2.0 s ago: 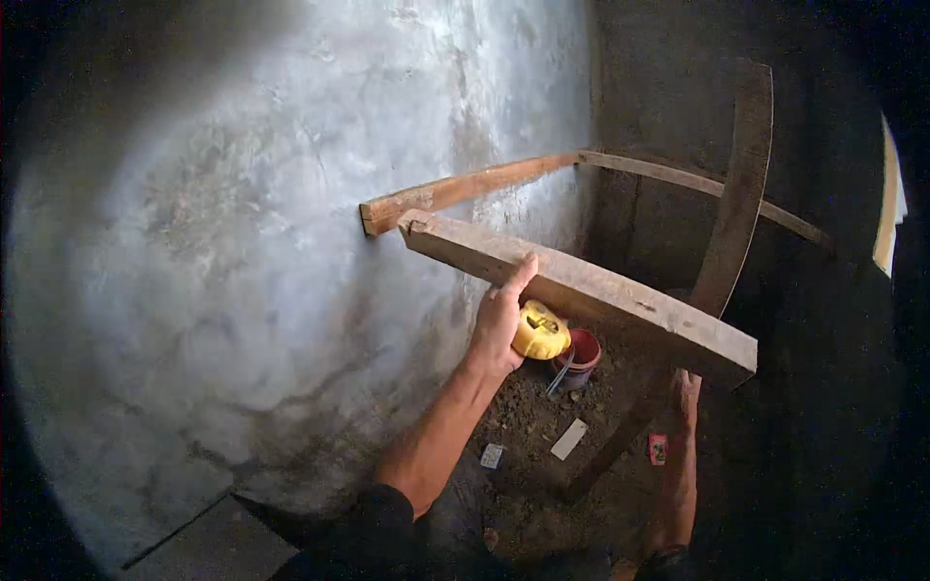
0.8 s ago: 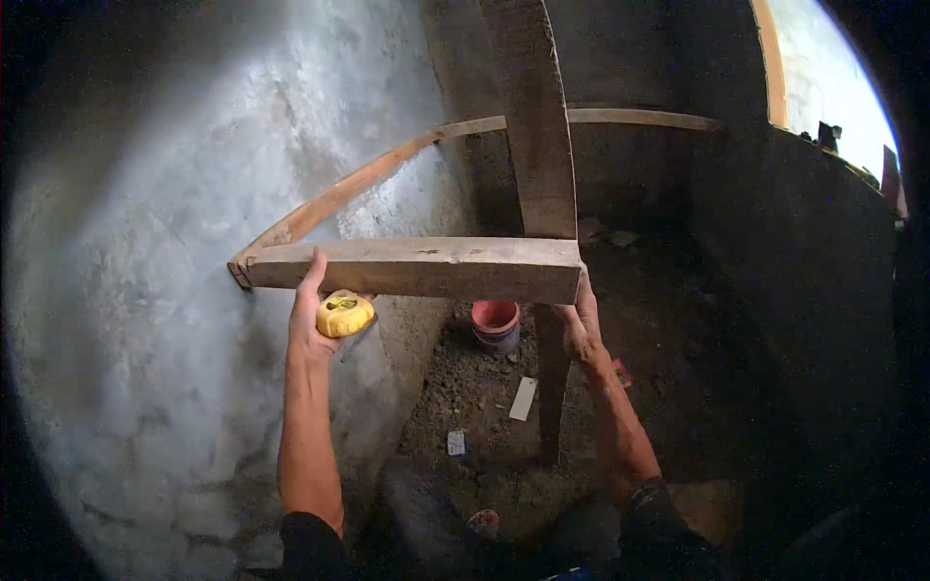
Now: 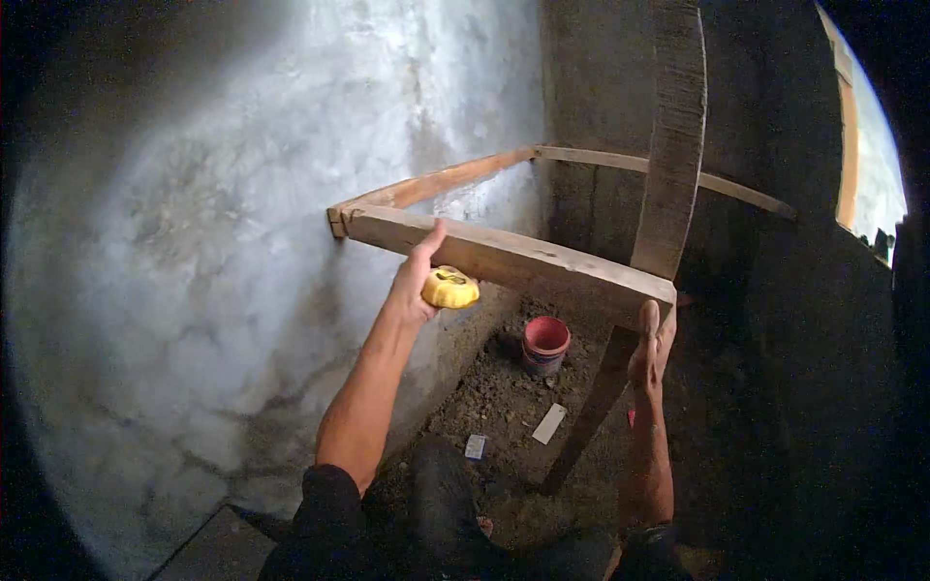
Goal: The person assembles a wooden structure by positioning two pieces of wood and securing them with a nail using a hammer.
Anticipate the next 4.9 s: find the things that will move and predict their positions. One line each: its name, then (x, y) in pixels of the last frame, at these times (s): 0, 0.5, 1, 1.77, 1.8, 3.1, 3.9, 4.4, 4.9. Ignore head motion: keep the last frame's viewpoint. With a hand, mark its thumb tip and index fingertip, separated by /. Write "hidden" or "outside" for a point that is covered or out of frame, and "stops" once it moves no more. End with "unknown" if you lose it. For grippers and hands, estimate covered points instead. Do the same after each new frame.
short thick wooden beam: (509, 261) (508, 258) (529, 265) (582, 252) (626, 265) (509, 253) (520, 259) (520, 262) (505, 253)
long dark wooden plank: (658, 247) (670, 245) (660, 255) (636, 360) (640, 355) (690, 248) (695, 247) (690, 249) (708, 232)
yellow tape measure: (450, 288) (447, 308) (396, 472) (602, 402) (628, 398) (868, 443) hidden hidden hidden
left hand: (440, 222)/(460, 239) (442, 243)/(460, 254) (409, 416)/(401, 414) (569, 395)/(592, 324) (604, 390)/(629, 319) (633, 356)/(642, 271) (357, 233)/(362, 205) (353, 235)/(351, 199) (650, 287)/(671, 256)
right hand: (645, 305)/(662, 281) (658, 302)/(672, 281) (637, 302)/(661, 278) (666, 284)/(673, 264) (672, 287)/(678, 268) (691, 319)/(685, 298) (688, 312)/(695, 294) (684, 311)/(688, 294) (693, 309)/(695, 292)

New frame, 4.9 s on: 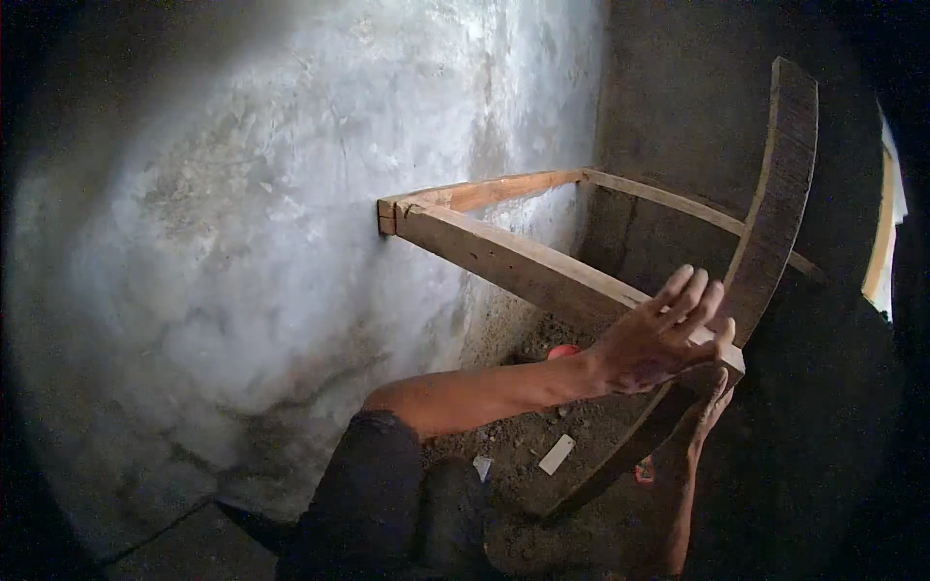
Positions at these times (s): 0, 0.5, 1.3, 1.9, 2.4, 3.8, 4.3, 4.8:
short thick wooden beam: (549, 279) (562, 290) (561, 288) (558, 284) (608, 273) (589, 267) stops
long dark wooden plank: (748, 298) (736, 306) (726, 310) (724, 310) (738, 289) (723, 279) stops
left hand: (694, 346)/(723, 322) (687, 356)/(715, 345) (667, 347)/(715, 342) (663, 338)/(712, 340) (662, 290)/(717, 292) (670, 289)/(717, 281) (664, 280)/(711, 276) (656, 283)/(702, 276)
right hand: (720, 370)/(724, 352) (716, 372)/(717, 352) (711, 371)/(716, 353) (706, 368)/(715, 348) (708, 369)/(717, 340) (699, 334)/(706, 316) stops

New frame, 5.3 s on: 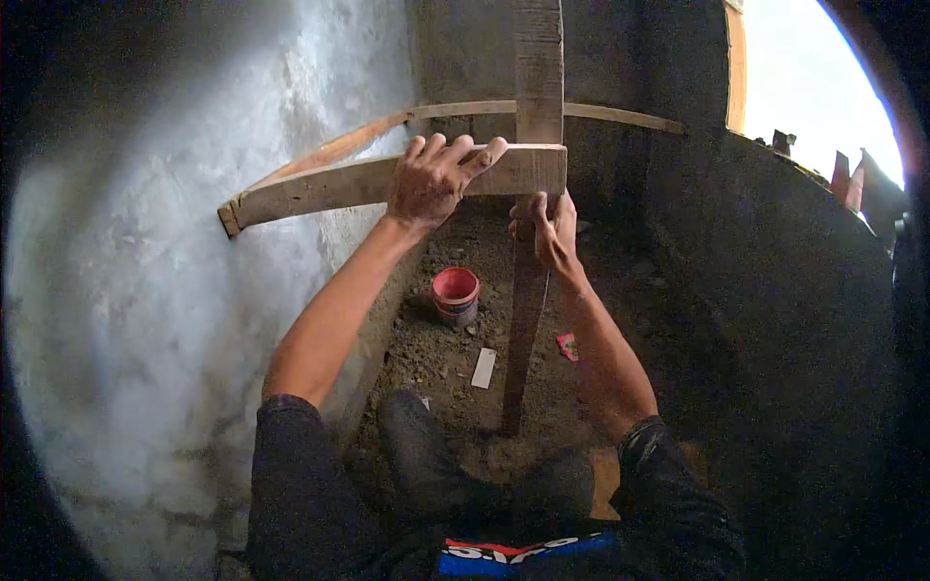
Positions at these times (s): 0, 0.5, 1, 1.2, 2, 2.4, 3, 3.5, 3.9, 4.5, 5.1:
left hand: (468, 160)/(507, 138) (470, 160)/(484, 143) (458, 164)/(474, 142) (465, 160)/(479, 142) (457, 169)/(471, 150) (461, 168)/(475, 151) (458, 169)/(475, 152) (426, 167)/(427, 143) (296, 207)/(251, 172) (245, 217)/(238, 185) (247, 216)/(242, 190)
right hand: (533, 192)/(535, 179) (542, 191)/(541, 184) (540, 186)/(544, 175) (545, 186)/(553, 176) (536, 193)/(544, 179) (542, 193)/(543, 177) (546, 193)/(543, 183) (553, 192)/(550, 176) (563, 192)/(552, 190) (559, 191)/(546, 198) (562, 191)/(550, 191)

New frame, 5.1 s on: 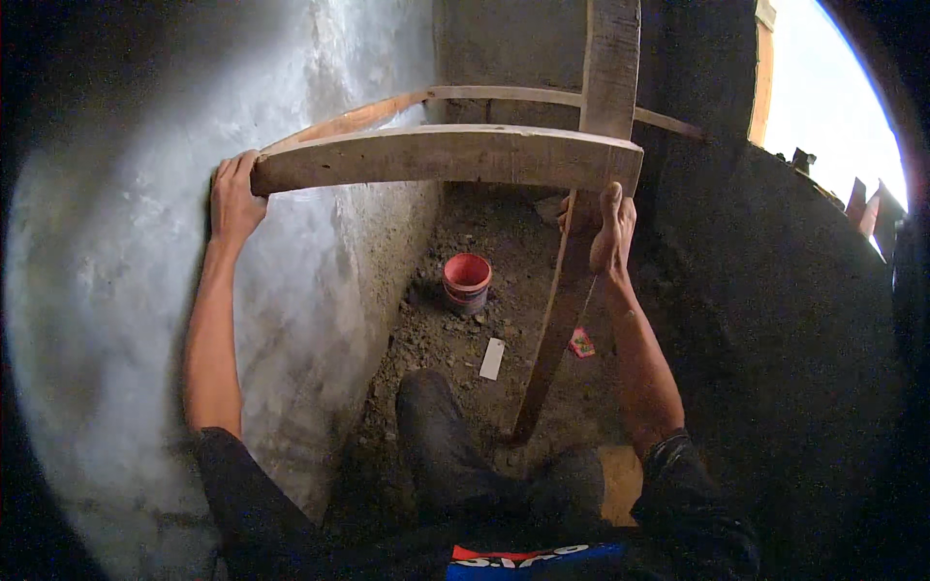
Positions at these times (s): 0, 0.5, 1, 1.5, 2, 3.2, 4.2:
long dark wooden plank: (586, 203) (588, 204) (586, 205) (587, 205) (590, 206) (588, 206) (602, 132)
right hand: (614, 183)/(597, 182) (616, 183)/(593, 185) (615, 183)/(600, 174) (604, 182)/(605, 165) (607, 185)/(606, 165) (598, 183)/(603, 162) (581, 189)/(596, 157)

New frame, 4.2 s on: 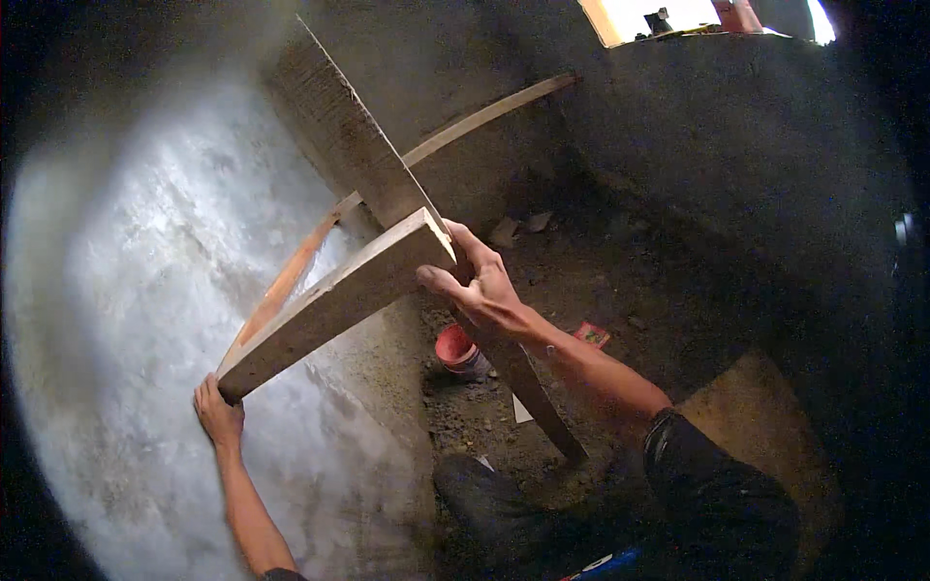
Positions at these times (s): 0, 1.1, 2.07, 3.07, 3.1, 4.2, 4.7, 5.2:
long dark wooden plank: (411, 206) (408, 202) (405, 204) (401, 205) (400, 206) (389, 208) (388, 211) (398, 213)

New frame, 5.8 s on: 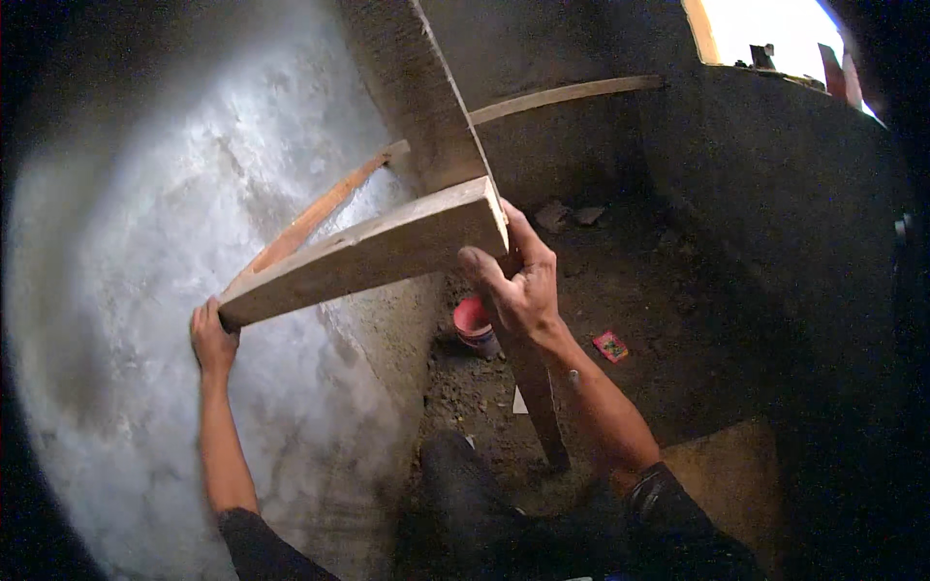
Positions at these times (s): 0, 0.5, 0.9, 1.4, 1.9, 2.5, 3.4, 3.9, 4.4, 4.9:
long dark wooden plank: (453, 171) (486, 272) (483, 269) (490, 176) (463, 184) (458, 182) (456, 179) (457, 184) (480, 178) (489, 171)
right hand: (466, 250)/(490, 193) (469, 245)/(486, 197) (481, 245)/(493, 209) (495, 261)/(512, 212) (478, 260)/(500, 208) (460, 272)/(488, 208) (458, 271)/(485, 211) (460, 272)/(487, 208) (487, 261)/(506, 208) (490, 258)/(506, 209)

